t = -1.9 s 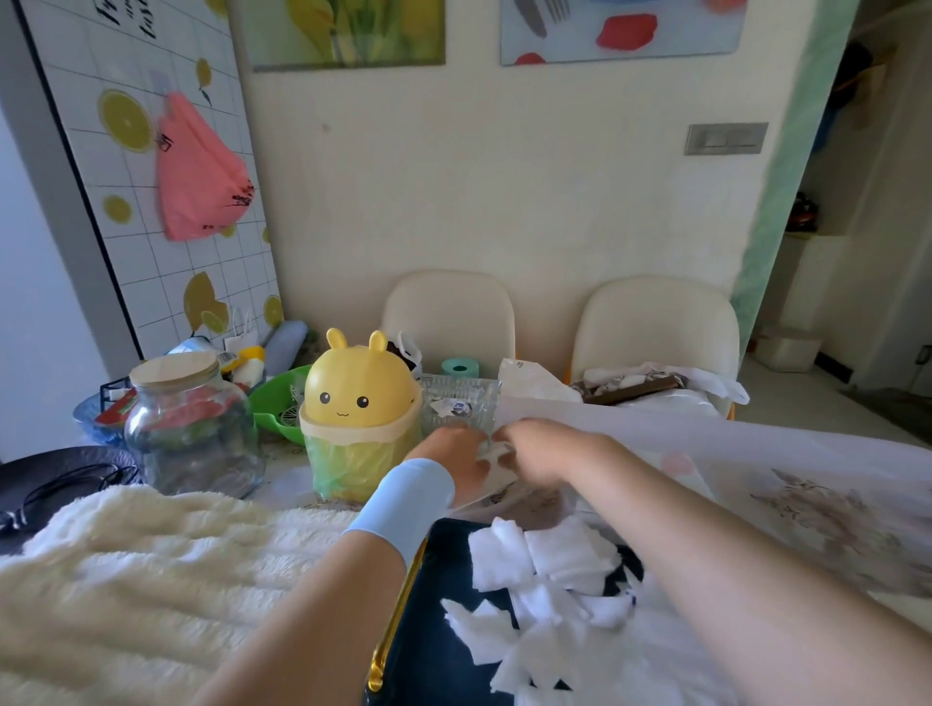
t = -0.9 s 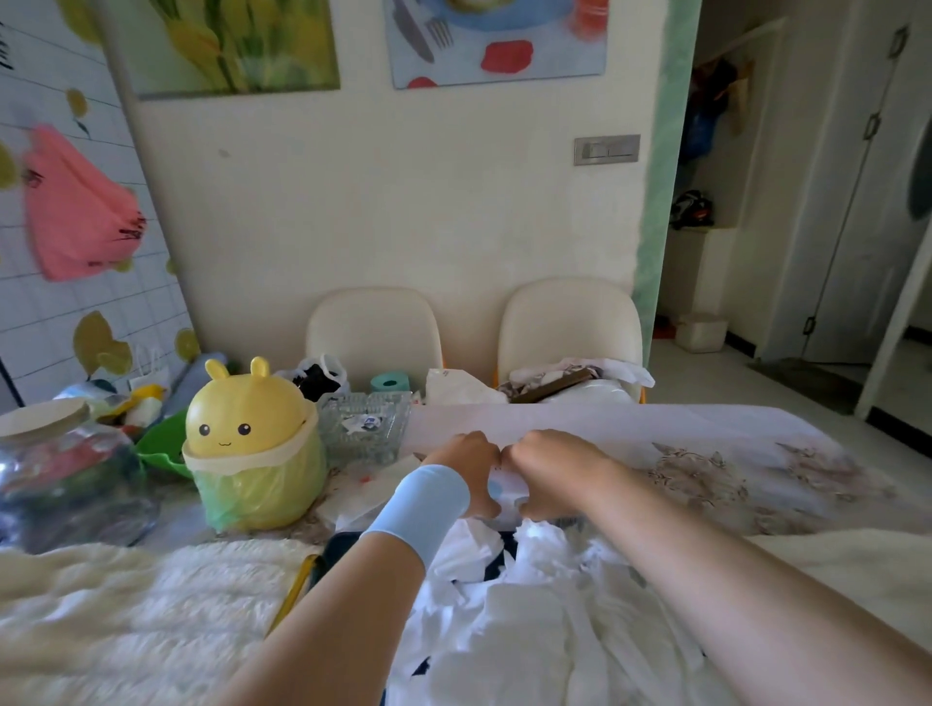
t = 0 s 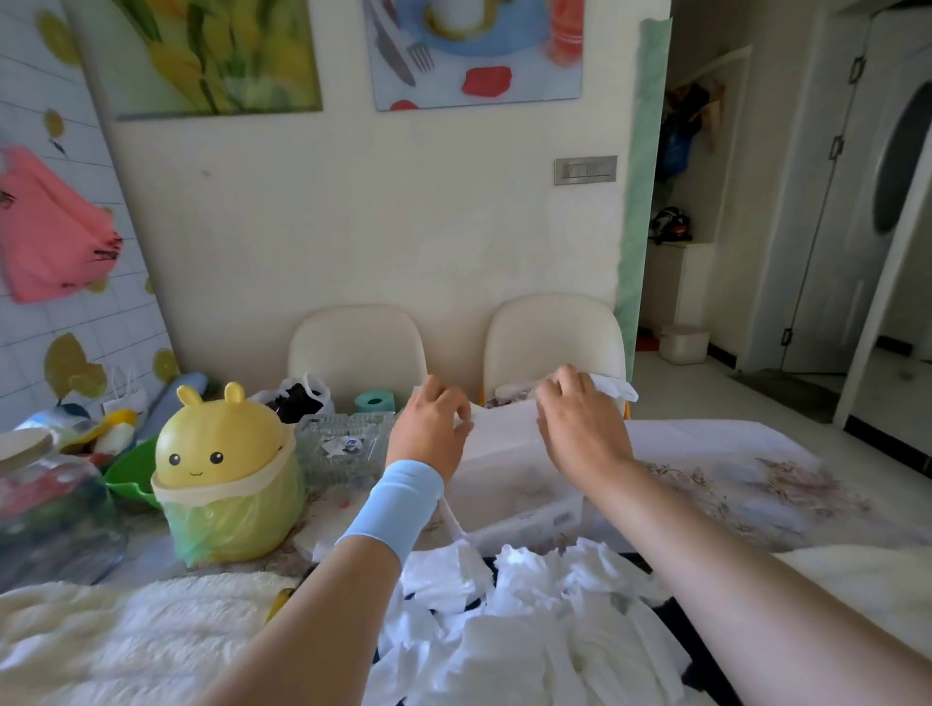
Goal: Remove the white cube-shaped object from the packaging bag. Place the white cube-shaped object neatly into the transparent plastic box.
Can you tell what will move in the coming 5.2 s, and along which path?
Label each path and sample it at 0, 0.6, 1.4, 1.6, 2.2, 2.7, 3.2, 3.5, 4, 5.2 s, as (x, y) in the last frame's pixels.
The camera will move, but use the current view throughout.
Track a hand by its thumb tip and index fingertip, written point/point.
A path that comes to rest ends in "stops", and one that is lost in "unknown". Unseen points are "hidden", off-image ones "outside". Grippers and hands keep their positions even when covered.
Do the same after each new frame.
pile of white cotton pads: (524, 633) (524, 633) (506, 658) (496, 647) (496, 639) (499, 646) (482, 645) (450, 653) (499, 674) outside
left hand: (464, 422)/(462, 417) (512, 504)/(485, 459) (406, 609)/(430, 558) (383, 619)/(411, 565) outside/(461, 576) outside/(546, 597) (599, 696)/(565, 536) outside/(624, 614) outside/(482, 609) (365, 590)/(376, 569)
right hand: (562, 438)/(554, 418) (522, 526)/(508, 445) (456, 573)/(449, 593) (450, 581)/(421, 602) (498, 624)/(505, 576) outside/(564, 591) (628, 686)/(596, 585) outside (563, 595)/(577, 583) (452, 579)/(444, 553)

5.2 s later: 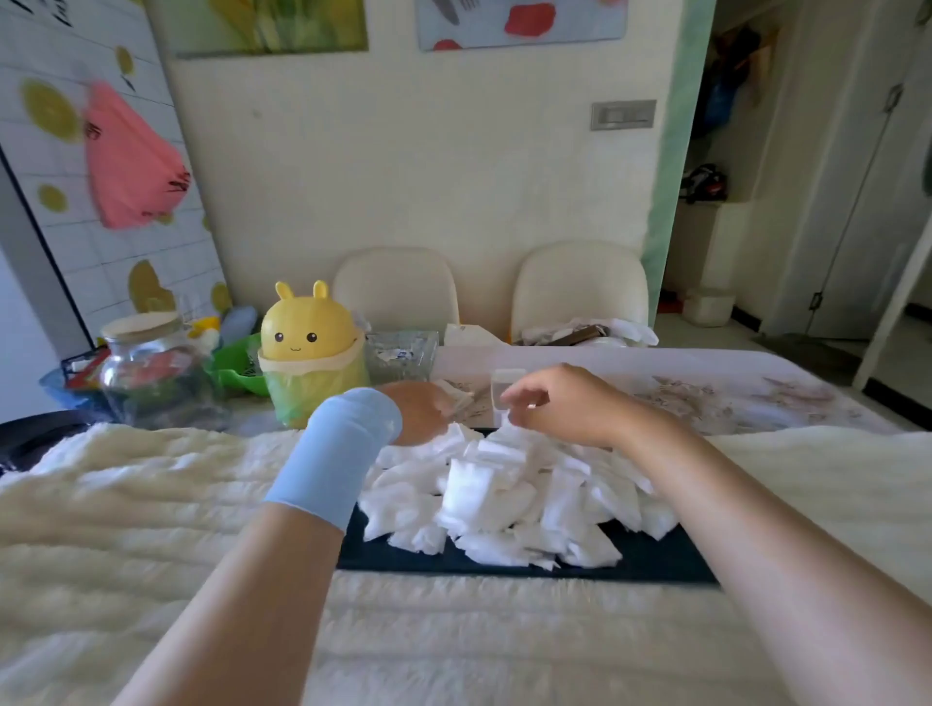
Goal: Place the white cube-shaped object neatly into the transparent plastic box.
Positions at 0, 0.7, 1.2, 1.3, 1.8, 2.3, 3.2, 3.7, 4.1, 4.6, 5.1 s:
small stack of white cotton pads: hidden (517, 400) (530, 392) (532, 393) (536, 390) (485, 369) (495, 370) (531, 368) (475, 365) (501, 368) (534, 373)
white cotton pad: hidden hidden hidden hidden hidden (516, 454) (534, 374) (532, 367) hidden hidden hidden
white cotton pad: hidden hidden hidden hidden hidden hidden hidden hidden (513, 459) (532, 359) (535, 372)
left hand: (442, 419)/(445, 415) (515, 386)/(513, 383) (513, 382)/(517, 387) (515, 378)/(519, 382) (519, 394)/(519, 378) (482, 366)/(484, 369) (489, 362)/(492, 362) (515, 348)/(534, 361) (473, 364)/(473, 369) (505, 367)/(512, 367) (513, 349)/(532, 364)
right hand: (508, 412)/(500, 400) (538, 381)/(521, 373) (525, 383)/(511, 378) (523, 394)/(511, 378) (528, 389)/(520, 385) (515, 472)/(498, 442) (531, 367)/(529, 365) (526, 361)/(535, 362) (512, 464)/(498, 437) (529, 358)/(535, 360) (523, 373)/(538, 362)

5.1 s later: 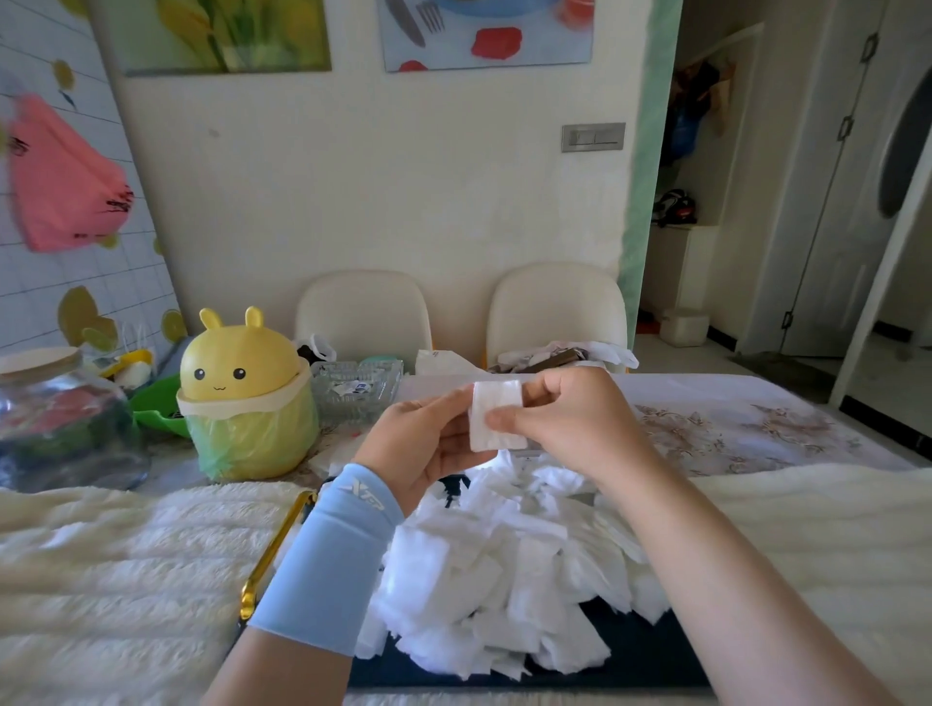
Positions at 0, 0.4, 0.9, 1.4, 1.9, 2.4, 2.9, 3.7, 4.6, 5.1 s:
small stack of white cotton pads: (497, 416) (475, 415) (414, 398) (410, 402) (431, 410) (456, 416) (499, 421) (480, 394) (467, 429) (465, 436)
white cotton pad: hidden hidden (412, 567) (450, 479) (483, 506) (522, 394) (506, 421) hidden hidden hidden
left hand: (471, 387)/(496, 404) (465, 411)/(478, 406) (405, 395)/(410, 394) (402, 394)/(409, 393) (425, 401)/(430, 399) (448, 405)/(450, 408) (479, 387)/(502, 404) (472, 405)/(472, 378) (451, 417)/(456, 419) (472, 417)/(468, 410)
right hand: (482, 417)/(501, 402) (474, 415)/(476, 401) (395, 578)/(415, 537) (458, 457)/(457, 445) (501, 492)/(471, 487) (518, 386)/(508, 392) (493, 411)/(504, 381) (485, 385)/(473, 373) (470, 413)/(472, 433) (477, 413)/(471, 429)

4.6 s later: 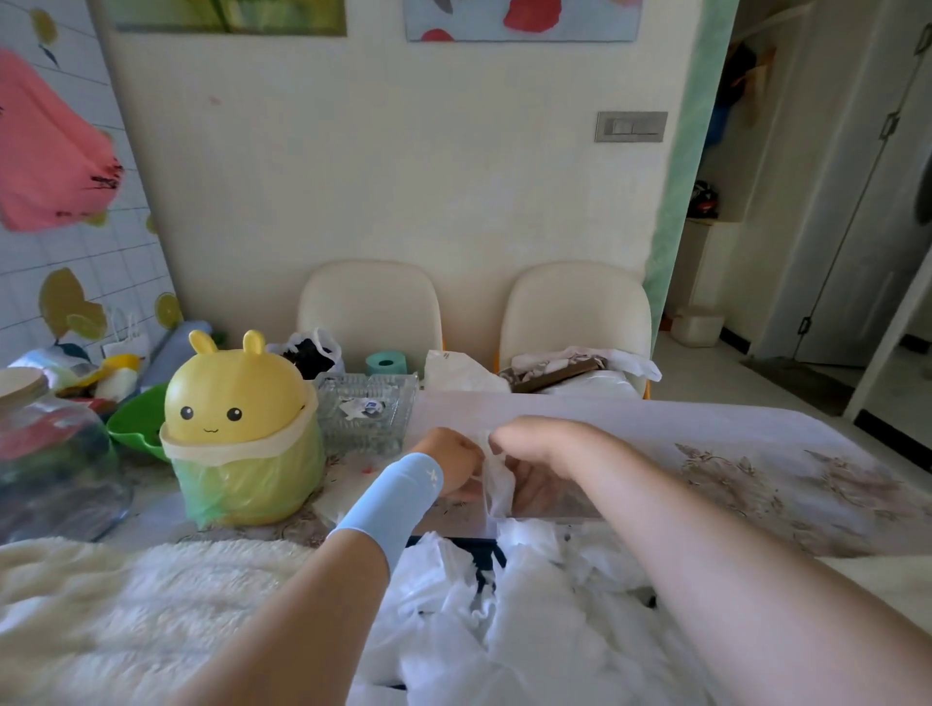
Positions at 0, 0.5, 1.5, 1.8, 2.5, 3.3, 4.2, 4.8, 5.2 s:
small stack of white cotton pads: hidden hidden (546, 511) (538, 536) (469, 522) (485, 536) (483, 529) (476, 527) (471, 527)
white cotton pad: hidden hidden hidden hidden (524, 641) (539, 537) (483, 529) hidden hidden
white cotton pad: hidden hidden hidden hidden hidden hidden hidden (527, 631) (544, 528)
left hand: (477, 463)/(483, 467) (502, 467)/(497, 457) (547, 497)/(545, 499) (541, 532)/(540, 527) (461, 514)/(460, 522) (487, 523)/(487, 517) (484, 551)/(483, 527) (469, 529)/(470, 524) (463, 517)/(459, 513)
right hand: (501, 463)/(503, 489) (509, 463)/(503, 484) (567, 482)/(557, 496) (553, 537)/(552, 513) (506, 664)/(504, 613) (534, 528)/(529, 514) (524, 562)/(551, 544) (560, 654)/(581, 658) (560, 530)/(551, 528)

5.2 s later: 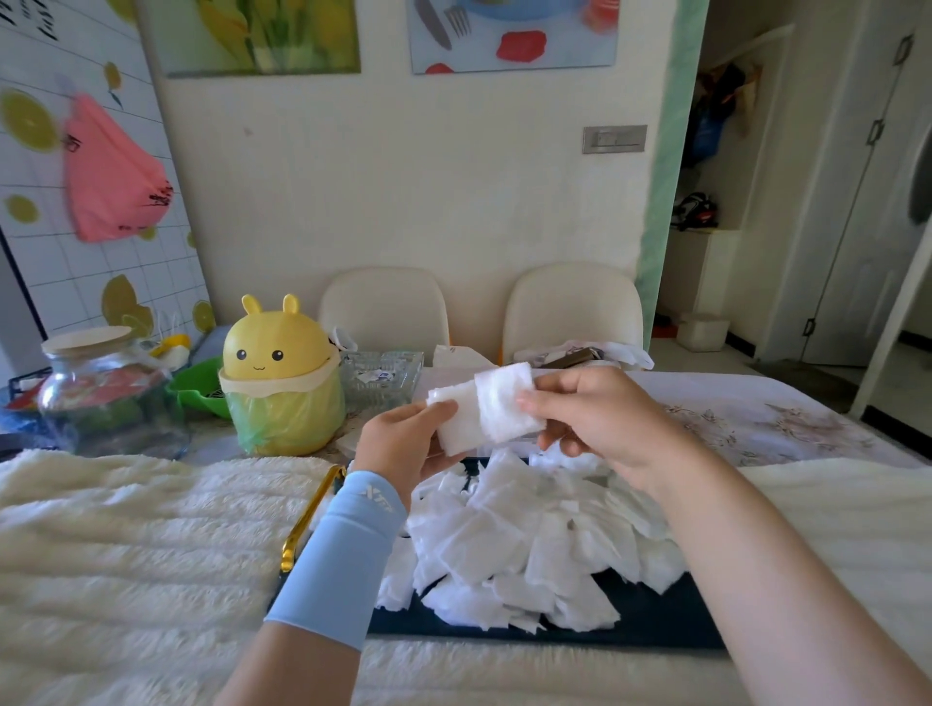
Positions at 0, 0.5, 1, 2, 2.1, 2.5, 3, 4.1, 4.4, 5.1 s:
small stack of white cotton pads: (459, 418) (497, 424) (459, 418) (487, 419) (489, 418) (499, 429) (524, 393) (495, 413) (496, 417) (496, 400)
white cotton pad: (508, 402) (498, 423) hidden hidden hidden hidden hidden hidden hidden hidden
white cotton pad: hidden hidden (487, 496) (490, 414) (491, 415) hidden hidden hidden hidden hidden
left hand: (452, 408)/(450, 409) (474, 398)/(495, 412) (454, 426)/(453, 422) (467, 408)/(481, 415) (467, 397)/(487, 413) (488, 426)/(499, 421) (513, 412)/(505, 373) (478, 397)/(484, 391) (495, 397)/(496, 391) (498, 418)/(502, 419)
right hand: (518, 401)/(514, 403) (504, 418)/(515, 425) (480, 513)/(492, 494) (494, 414)/(508, 414) (496, 413)/(511, 415) (500, 422)/(506, 387) (519, 392)/(515, 381) (514, 394)/(509, 410) (518, 395)/(502, 407) (514, 450)/(503, 444)

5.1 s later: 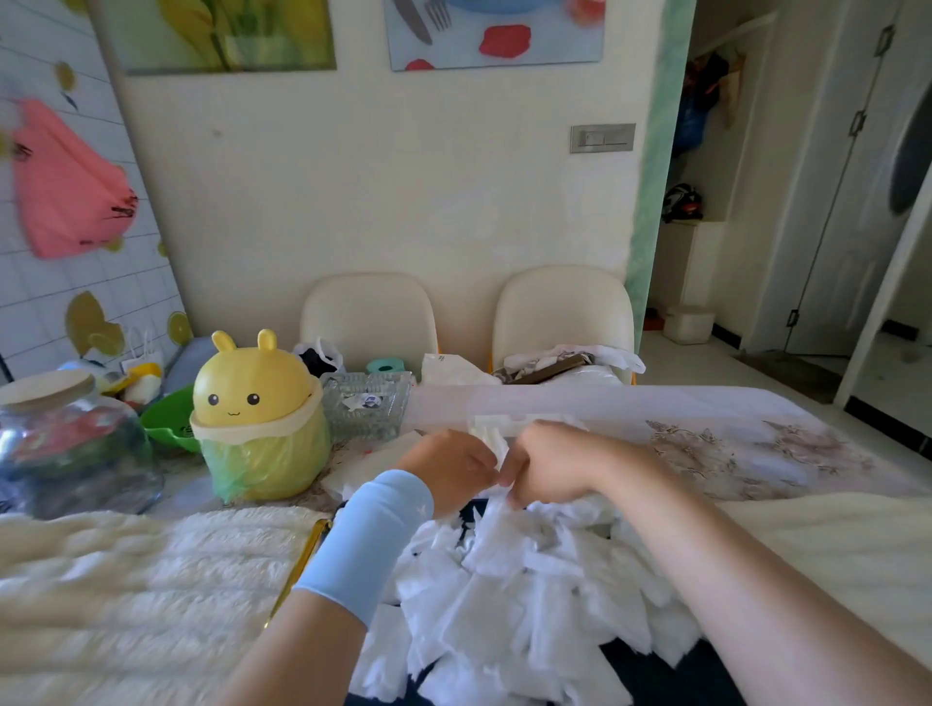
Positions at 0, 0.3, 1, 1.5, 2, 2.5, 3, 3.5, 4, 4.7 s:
small stack of white cotton pads: (499, 521) (490, 539) (502, 492) (474, 475) (491, 492) (498, 498) (486, 478) (487, 489) (427, 475) (455, 481)
white cotton pad: hidden hidden hidden hidden hidden hidden hidden hidden (492, 535) (498, 469)
left hand: (492, 466)/(496, 463) (477, 505)/(482, 496) (489, 501)/(492, 483) (456, 463)/(461, 463) (468, 465)/(488, 472) (491, 514)/(499, 484) (464, 482)/(480, 476) (465, 455)/(494, 474) (423, 483)/(423, 469) (447, 471)/(451, 473)
right hand: (511, 502)/(499, 493) (512, 552)/(513, 543) (505, 476)/(500, 475) (533, 443)/(523, 455) (487, 469)/(496, 471) (508, 468)/(508, 477) (499, 451)/(496, 458) (492, 461)/(499, 446) (522, 526)/(465, 521) (492, 469)/(495, 461)

